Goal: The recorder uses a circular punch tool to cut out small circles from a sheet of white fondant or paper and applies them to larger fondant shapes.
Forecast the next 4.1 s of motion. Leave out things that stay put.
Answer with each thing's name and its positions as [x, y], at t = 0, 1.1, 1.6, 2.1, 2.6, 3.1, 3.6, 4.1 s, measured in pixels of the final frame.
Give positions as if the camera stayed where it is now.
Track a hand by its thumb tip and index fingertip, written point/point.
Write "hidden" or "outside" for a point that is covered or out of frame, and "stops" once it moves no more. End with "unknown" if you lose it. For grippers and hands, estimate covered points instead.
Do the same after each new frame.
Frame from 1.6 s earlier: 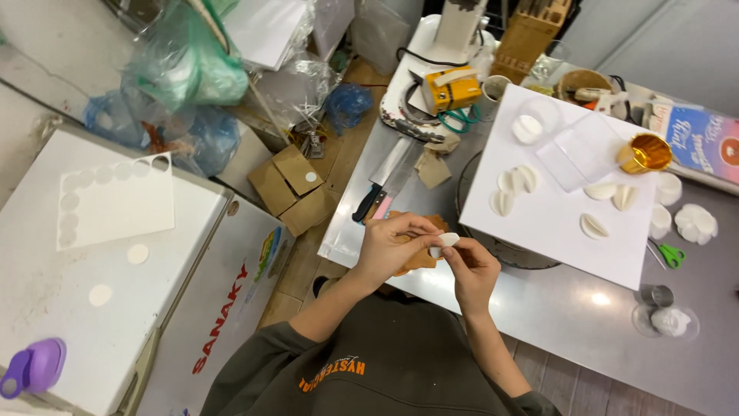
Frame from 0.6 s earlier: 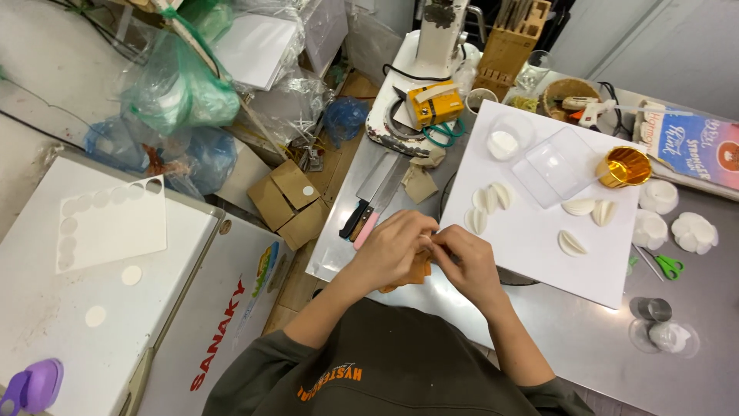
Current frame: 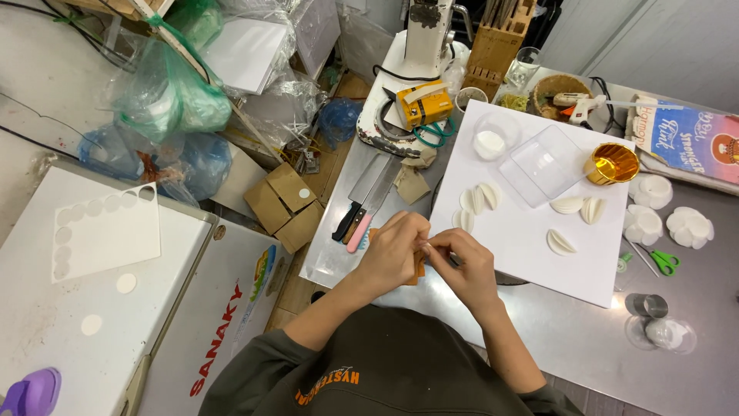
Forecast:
white punched disc: [91, 325] [91, 325] [91, 325] [91, 325] [111, 353] [87, 360] [52, 351] [182, 297]
white punched disc: [126, 283] [126, 283] [126, 283] [126, 283] [126, 283] [141, 318] [108, 319] [179, 300]
folded white petal: [423, 243] [436, 257] hidden hidden hidden hidden hidden hidden
left hand: [420, 241]/[421, 236] [434, 247]/[424, 227] [350, 269]/[345, 254] [172, 334]/[164, 332] [128, 351]/[106, 352] [109, 352]/[93, 357] [70, 345]/[59, 354] [177, 315]/[170, 304]
right hand: [426, 247]/[429, 245] [442, 260]/[447, 259] [509, 242]/[520, 246] [360, 265]/[369, 263] [155, 318]/[152, 301] [152, 324]/[152, 305] [113, 316]/[115, 306] [226, 269]/[199, 264]

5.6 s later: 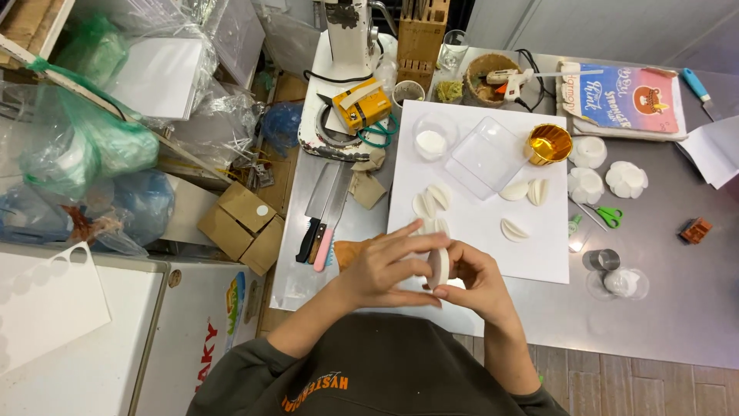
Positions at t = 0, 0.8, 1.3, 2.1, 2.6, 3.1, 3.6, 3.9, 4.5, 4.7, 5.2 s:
white punched disc: [436, 263] [410, 182] [422, 170] [438, 179] stops
white punched disc: [442, 263] [410, 184] [422, 171] [438, 180] stops
folded white petal: hidden [444, 234] [444, 234] [444, 234] [449, 233] [445, 237] [482, 241] [476, 238] [473, 242] [459, 241] [459, 250]
folded white petal: [425, 228] [425, 228] [425, 228] [427, 228] [433, 234] [433, 234] [468, 239] [466, 238] [473, 246] [462, 240] [457, 232]
folded white petal: [439, 196] [439, 196] [439, 196] [439, 196] [439, 196] [463, 202] [487, 244] [482, 241] [486, 248] [472, 243] [474, 231]
left hand: [437, 297]/[422, 274] [410, 204]/[399, 184] [407, 172]/[402, 163] [421, 238]/[418, 215] [423, 195]/[420, 187] [462, 217]/[460, 185] [471, 267]/[478, 226] [466, 254]/[465, 228] [468, 264]/[472, 229] [460, 243]/[459, 224] [457, 251]/[449, 243]
right hand: [435, 289]/[442, 271] [458, 270]/[458, 255] [460, 269]/[462, 258] [448, 257]/[463, 245] [454, 245]/[467, 244] [505, 240]/[530, 231] [478, 253]/[480, 229] [475, 253]/[482, 242] [462, 254]/[471, 247] [456, 257]/[467, 247] [452, 251]/[461, 250]

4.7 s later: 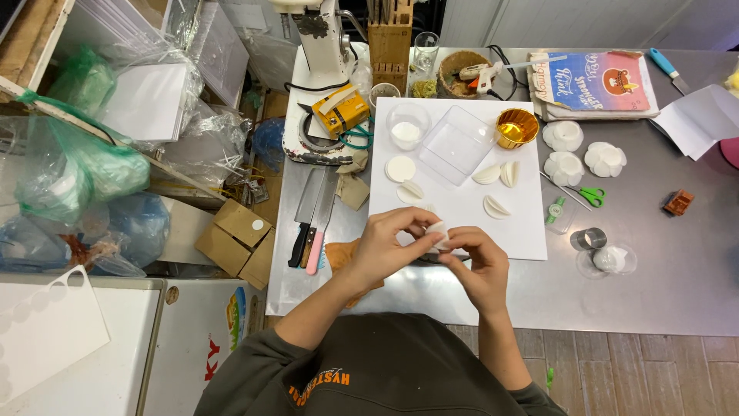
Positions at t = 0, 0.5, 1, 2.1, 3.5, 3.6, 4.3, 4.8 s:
folded white petal: [439, 237] [438, 246] [441, 257] [514, 201] [518, 212] [518, 212] hidden hidden
folded white petal: [433, 232] [419, 221] [419, 221] [419, 221] [419, 221] [419, 221] hidden hidden
white square cake board: [458, 179] [458, 179] [458, 179] [458, 179] [455, 187] [455, 191] [406, 234] hidden
left hand: [439, 239]/[436, 221] [436, 247]/[428, 240] [436, 266]/[445, 246] [422, 239]/[407, 186] [412, 201]/[402, 160] [409, 200]/[395, 161] [257, 336]/[239, 326] [131, 380]/[93, 381]
right hand: [440, 254]/[449, 243] [435, 248]/[443, 247] [455, 257]/[454, 257] [516, 208]/[534, 200] [457, 239]/[475, 204] [467, 236]/[482, 212] [333, 293]/[331, 286] [159, 345]/[161, 336]

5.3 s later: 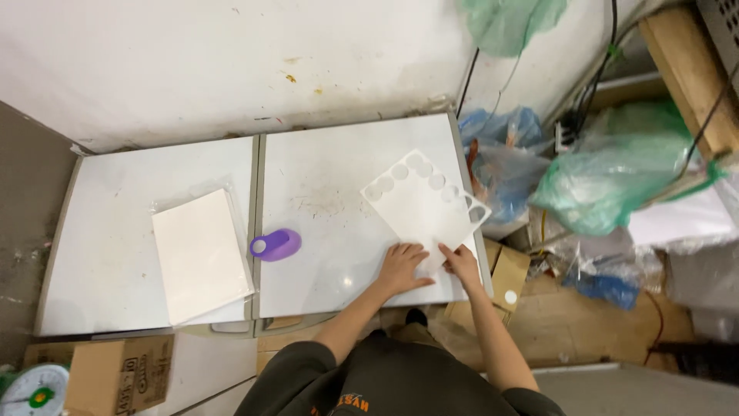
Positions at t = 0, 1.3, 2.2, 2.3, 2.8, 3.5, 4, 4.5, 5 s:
purple circle punch: [276, 245] [276, 245] [276, 245] [276, 245] [276, 245] [309, 245] [319, 240] [319, 239] [321, 232]
white sheet with punched holes: [425, 208] [398, 211] [367, 217] [366, 222] [364, 224] [356, 223] [373, 228] [359, 248] [368, 251]
left hand: [433, 283]/[426, 254] [293, 221]/[294, 214] [282, 225]/[300, 225] [275, 222]/[290, 218] [238, 209]/[260, 205] [303, 221]/[297, 222] [307, 219]/[307, 218] [302, 215]/[280, 207] [304, 210]/[287, 203]
right hand: [442, 244]/[444, 251] [438, 275]/[435, 257] [367, 284]/[371, 287] [363, 284]/[366, 287] [358, 293]/[370, 288] [362, 266]/[367, 268] [364, 265]/[371, 261] [350, 287]/[357, 281] [356, 295]/[361, 293]

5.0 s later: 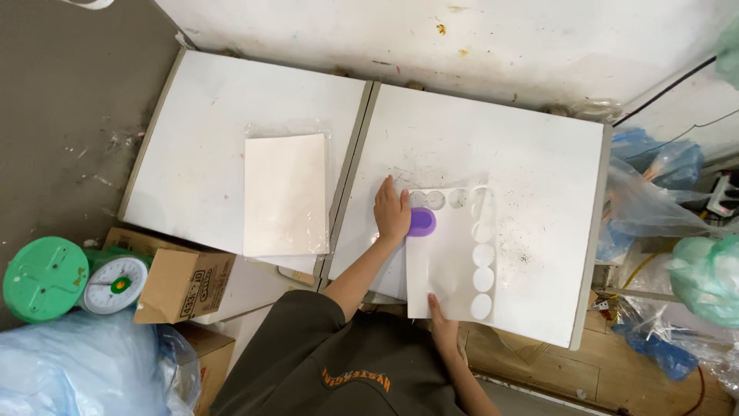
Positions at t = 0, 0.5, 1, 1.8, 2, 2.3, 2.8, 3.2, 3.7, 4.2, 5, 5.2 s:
purple circle punch: [417, 222] [414, 221] [415, 224] [413, 229] [415, 227] [414, 226] [414, 224] [412, 221] [421, 231] [418, 233] [412, 236] [412, 238]
white sheet with punched holes: [450, 252] [449, 251] [451, 251] [445, 236] [444, 235] [443, 234] [444, 231] [443, 228] [453, 220] [449, 217] [444, 221] [446, 227]
left hand: [405, 192]/[388, 176] [406, 199]/[397, 180] [405, 200]/[390, 182] [412, 193]/[391, 181] [409, 196]/[389, 180] [402, 197]/[388, 180] [398, 198]/[390, 178] [396, 194]/[394, 174] [408, 201]/[398, 186] [407, 204]/[397, 192] [398, 209]/[402, 196] [398, 210]/[400, 197]
right hand: [429, 297]/[431, 294] [430, 295]/[433, 291] [429, 293]/[435, 288] [424, 277]/[430, 273] [424, 277]/[429, 273] [423, 276]/[428, 271] [424, 273]/[431, 269] [427, 272]/[435, 270] [430, 260]/[436, 258] [427, 258]/[429, 260] [423, 262]/[425, 263] [423, 268]/[419, 268]

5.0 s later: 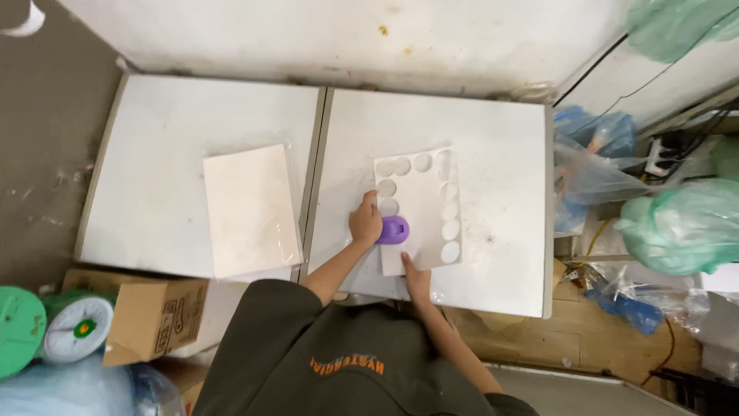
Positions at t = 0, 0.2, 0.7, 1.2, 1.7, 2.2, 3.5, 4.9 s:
purple circle punch: [390, 230] [390, 231] [392, 235] [393, 236] [391, 236] [387, 235] [369, 234] [370, 222]
white sheet with punched holes: [419, 211] [421, 216] [423, 208] [426, 202] [425, 201] [424, 202] [466, 218] [484, 248]
left hand: [374, 204]/[375, 192] [374, 206]/[374, 193] [384, 202]/[369, 188] [384, 200]/[371, 189] [383, 202]/[373, 194] [377, 204]/[378, 210] [451, 261]/[459, 255] [370, 188]/[367, 184]
right hand: [404, 253]/[406, 254] [404, 258]/[401, 260] [401, 259]/[398, 264] [401, 252]/[406, 251] [401, 250]/[404, 250] [398, 251]/[397, 253] [432, 298]/[433, 291] [445, 248]/[440, 252]

